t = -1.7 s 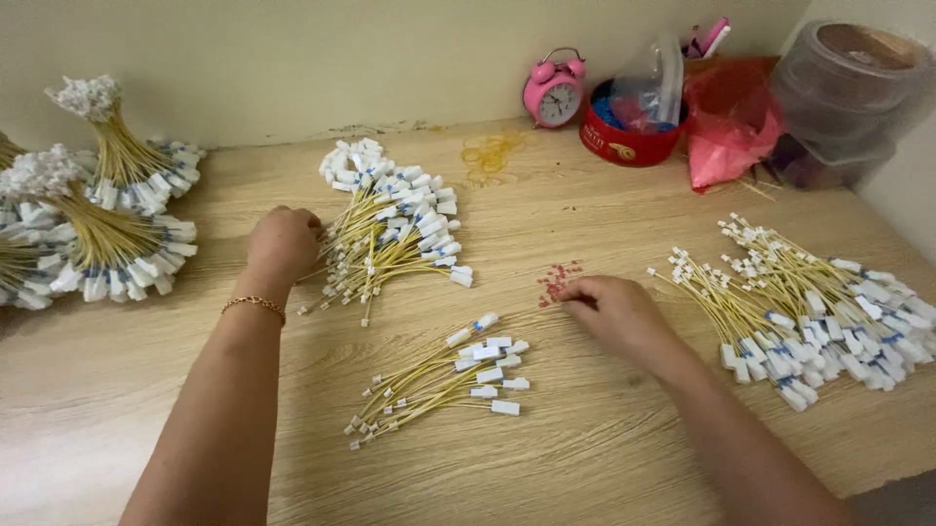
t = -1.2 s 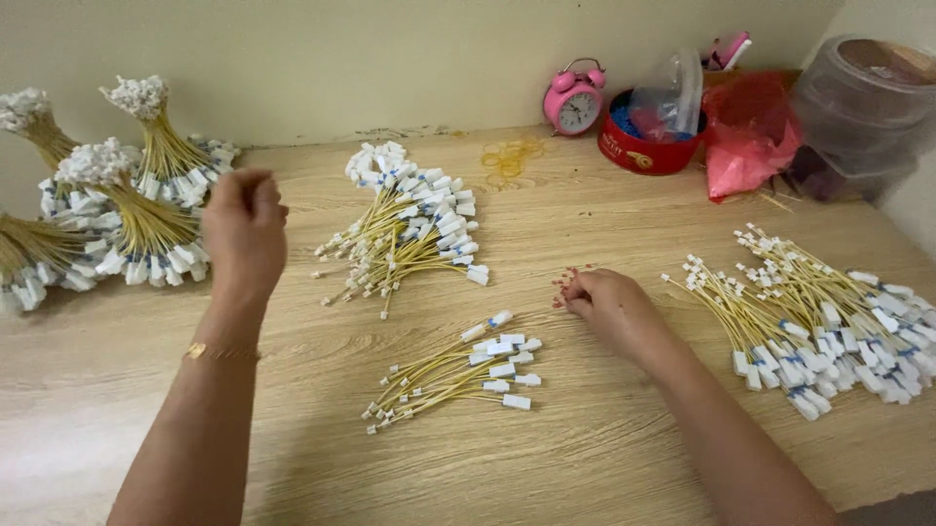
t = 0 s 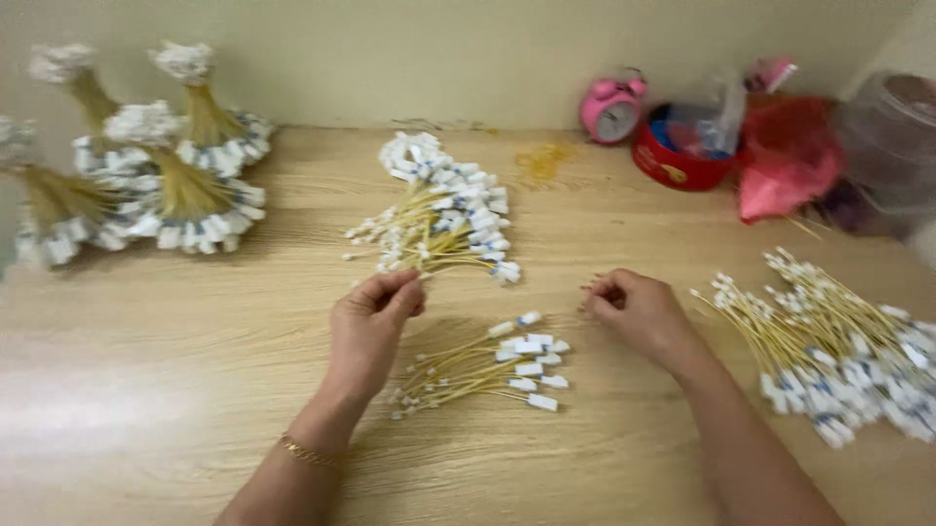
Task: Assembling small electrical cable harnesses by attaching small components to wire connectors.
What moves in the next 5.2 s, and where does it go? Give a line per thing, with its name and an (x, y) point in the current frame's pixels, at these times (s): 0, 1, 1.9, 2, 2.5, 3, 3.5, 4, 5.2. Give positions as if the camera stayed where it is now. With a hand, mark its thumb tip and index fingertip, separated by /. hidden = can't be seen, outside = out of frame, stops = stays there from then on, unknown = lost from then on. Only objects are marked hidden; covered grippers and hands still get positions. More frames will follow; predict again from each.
yellow wire with white connectors: (465, 264) (424, 281) (427, 288) (426, 289) (487, 345) stops
right hand: (587, 303)/(592, 301) (437, 288)/(433, 279) (429, 295)/(428, 288) (430, 296)/(429, 288) (435, 299)/(435, 292) (430, 298)/(427, 291) stops

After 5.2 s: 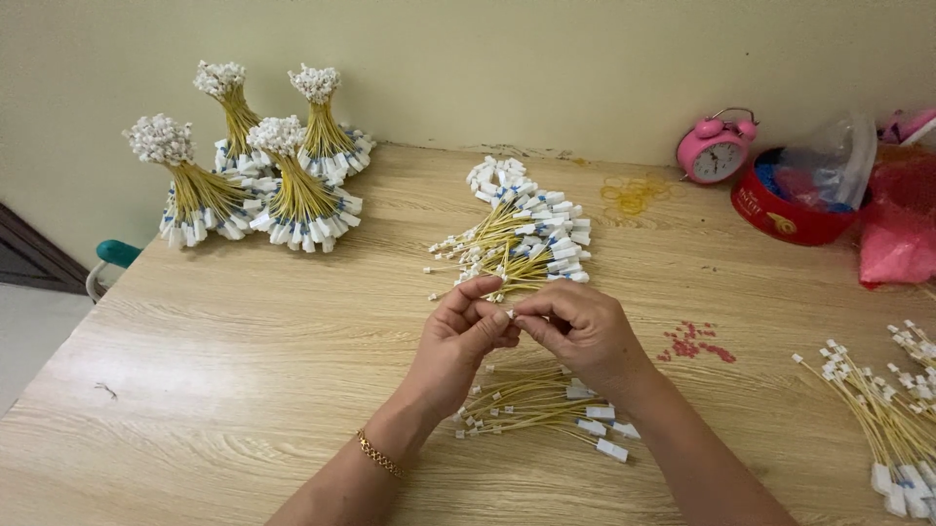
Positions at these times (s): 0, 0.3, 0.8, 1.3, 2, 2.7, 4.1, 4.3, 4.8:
yellow wire with white connectors: (565, 373) (565, 374) (565, 373) (502, 323) (571, 365) (553, 376) hidden hidden hidden
yellow wire with white connectors: hidden hidden hidden hidden hidden hidden (543, 306) (544, 295) (515, 302)
left hand: (499, 314)/(499, 285) (502, 316)/(503, 285) (501, 316)/(500, 281) (499, 327)/(499, 293) (497, 298)/(482, 285) (457, 258)/(454, 247) (501, 302)/(511, 295) (505, 307)/(513, 300) (494, 310)/(502, 303)
right hand: (520, 323)/(516, 310) (520, 326)/(512, 313) (525, 323)/(510, 314) (516, 333)/(507, 321) (626, 365)/(611, 346) (706, 373)/(699, 358) (670, 350)/(679, 352) (648, 336)/(655, 339) (537, 316)/(530, 306)

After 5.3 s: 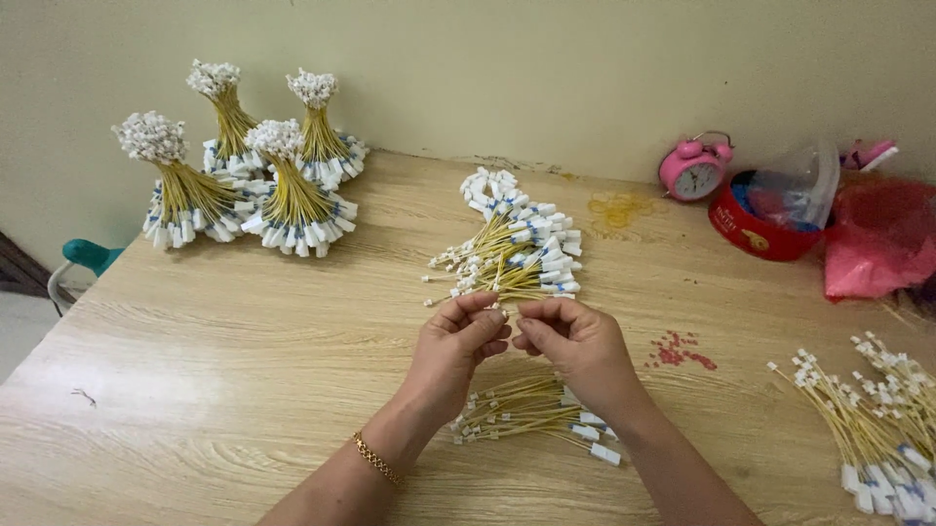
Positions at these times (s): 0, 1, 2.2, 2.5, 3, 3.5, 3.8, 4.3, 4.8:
yellow wire with white connectors: (507, 314) (519, 323) (534, 383) (540, 380) hidden hidden hidden hidden hidden
yellow wire with white connectors: hidden hidden hidden hidden hidden (471, 254) (472, 239) (521, 298) (521, 313)
left hand: (495, 315)/(493, 300) (508, 322)/(509, 299) (480, 286)/(470, 270) (455, 259)/(444, 247) (472, 247)/(463, 241) (458, 222)/(458, 228) (452, 199)/(455, 192) (482, 284)/(489, 291) (502, 317)/(505, 310)
right hand: (529, 324)/(521, 311) (527, 331)/(527, 322) (546, 376)/(539, 366) (661, 364)/(653, 353) (688, 374)/(687, 364) (675, 376)/(675, 366) (658, 370)/(662, 362) (648, 355)/(655, 354) (552, 326)/(543, 318)

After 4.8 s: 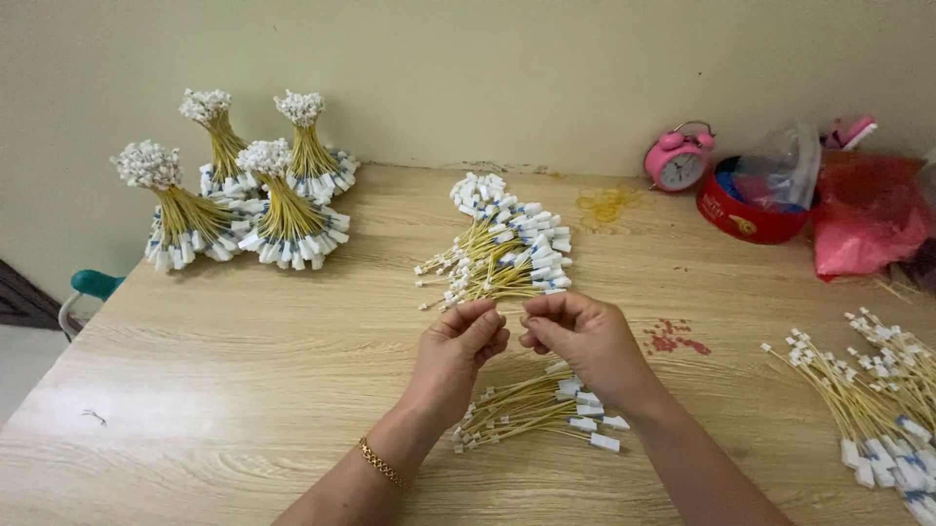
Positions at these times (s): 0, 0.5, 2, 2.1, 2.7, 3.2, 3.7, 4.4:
yellow wire with white connectors: (509, 310) (513, 323) (542, 343) (538, 348) (540, 378) hidden hidden hidden
left hand: (489, 315)/(492, 308) (498, 323)/(496, 300) (513, 344)/(514, 308) (513, 346)/(516, 311) (476, 345)/(477, 342) (460, 282)/(458, 271) (458, 276)/(456, 271) (472, 215)/(458, 223)
right hand: (537, 320)/(529, 313) (525, 324)/(525, 316) (530, 343)/(522, 341) (535, 346)/(527, 341) (651, 351)/(659, 350) (655, 337)/(664, 338) (653, 334)/(644, 326) (643, 338)/(631, 334)

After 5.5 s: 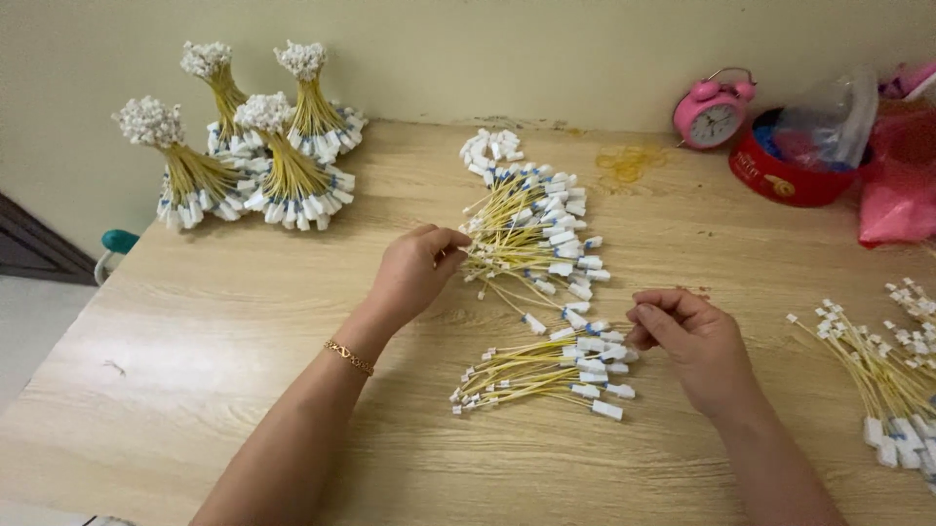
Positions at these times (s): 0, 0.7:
left hand: (465, 251)/(466, 241) (508, 275)/(508, 260)
right hand: (645, 309)/(635, 304) (551, 349)/(548, 340)

